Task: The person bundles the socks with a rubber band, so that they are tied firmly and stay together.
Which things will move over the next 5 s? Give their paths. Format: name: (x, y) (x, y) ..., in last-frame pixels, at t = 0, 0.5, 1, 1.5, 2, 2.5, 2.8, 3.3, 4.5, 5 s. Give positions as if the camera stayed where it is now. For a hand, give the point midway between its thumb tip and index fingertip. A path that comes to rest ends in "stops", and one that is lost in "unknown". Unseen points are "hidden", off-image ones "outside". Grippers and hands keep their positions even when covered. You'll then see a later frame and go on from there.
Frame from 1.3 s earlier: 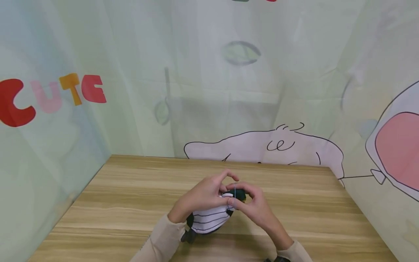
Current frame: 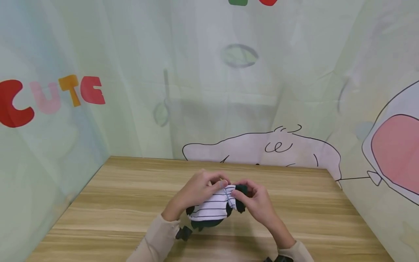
bundle of dark green and white striped socks with rubber band: (213, 207) (216, 203) (216, 208) (221, 209) (224, 203) (224, 202) (223, 203) (221, 208) (221, 213) (219, 213)
left hand: (221, 183) (216, 179) (218, 189) (221, 191) (216, 191) (211, 189) (209, 191) (208, 195) (210, 203) (206, 199)
right hand: (224, 188) (227, 186) (224, 190) (228, 188) (241, 179) (241, 183) (237, 187) (235, 193) (229, 203) (228, 204)

